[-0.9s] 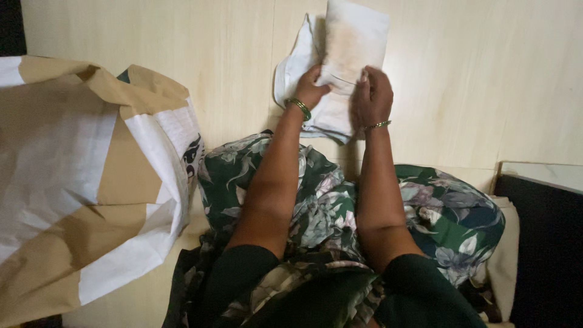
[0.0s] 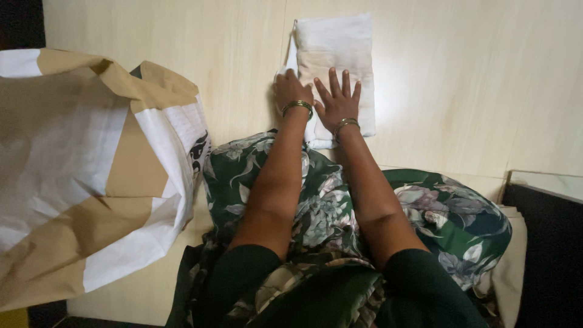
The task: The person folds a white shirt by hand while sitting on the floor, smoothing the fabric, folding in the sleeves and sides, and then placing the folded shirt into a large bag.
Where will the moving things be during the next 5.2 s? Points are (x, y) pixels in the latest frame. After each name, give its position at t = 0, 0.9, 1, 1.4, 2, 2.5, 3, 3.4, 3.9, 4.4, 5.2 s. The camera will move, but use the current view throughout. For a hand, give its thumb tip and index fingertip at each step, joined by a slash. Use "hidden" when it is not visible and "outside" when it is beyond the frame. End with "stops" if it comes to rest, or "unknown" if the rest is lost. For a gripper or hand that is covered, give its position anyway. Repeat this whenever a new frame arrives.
white collared shirt with brown stains: (332, 80) (363, 88) (366, 86) (370, 84) (370, 86) (371, 83) (371, 83) (371, 83) (371, 83) (373, 77) (369, 109)
left hand: (310, 86)/(290, 74) (325, 65)/(303, 57) (338, 74)/(313, 62) (324, 69)/(313, 60) (320, 72)/(313, 73) (368, 93)/(366, 65) (367, 93)/(365, 66) (355, 85)/(345, 58) (351, 96)/(339, 65) (336, 70)/(305, 55) (348, 111)/(333, 102)
right hand: (314, 103)/(316, 78) (418, 80)/(432, 84) (422, 78)/(436, 84) (423, 76)/(431, 71) (433, 68)/(436, 82) (379, 75)/(393, 53) (375, 73)/(387, 51) (394, 82)/(411, 60) (380, 91)/(406, 70) (411, 78)/(447, 72) (391, 118)/(404, 111)

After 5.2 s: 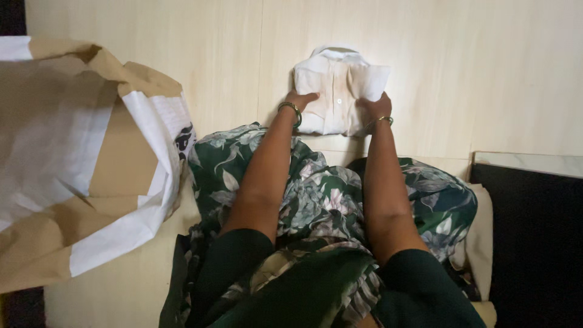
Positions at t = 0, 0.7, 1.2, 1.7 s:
white collared shirt with brown stains: (338, 94) (288, 104) (97, 146) (90, 157)
left hand: (319, 96)/(305, 90) (247, 110)/(236, 90) (16, 158)/outside (79, 171)/(54, 169)
right hand: (359, 101)/(371, 95) (330, 103)/(330, 84) unknown

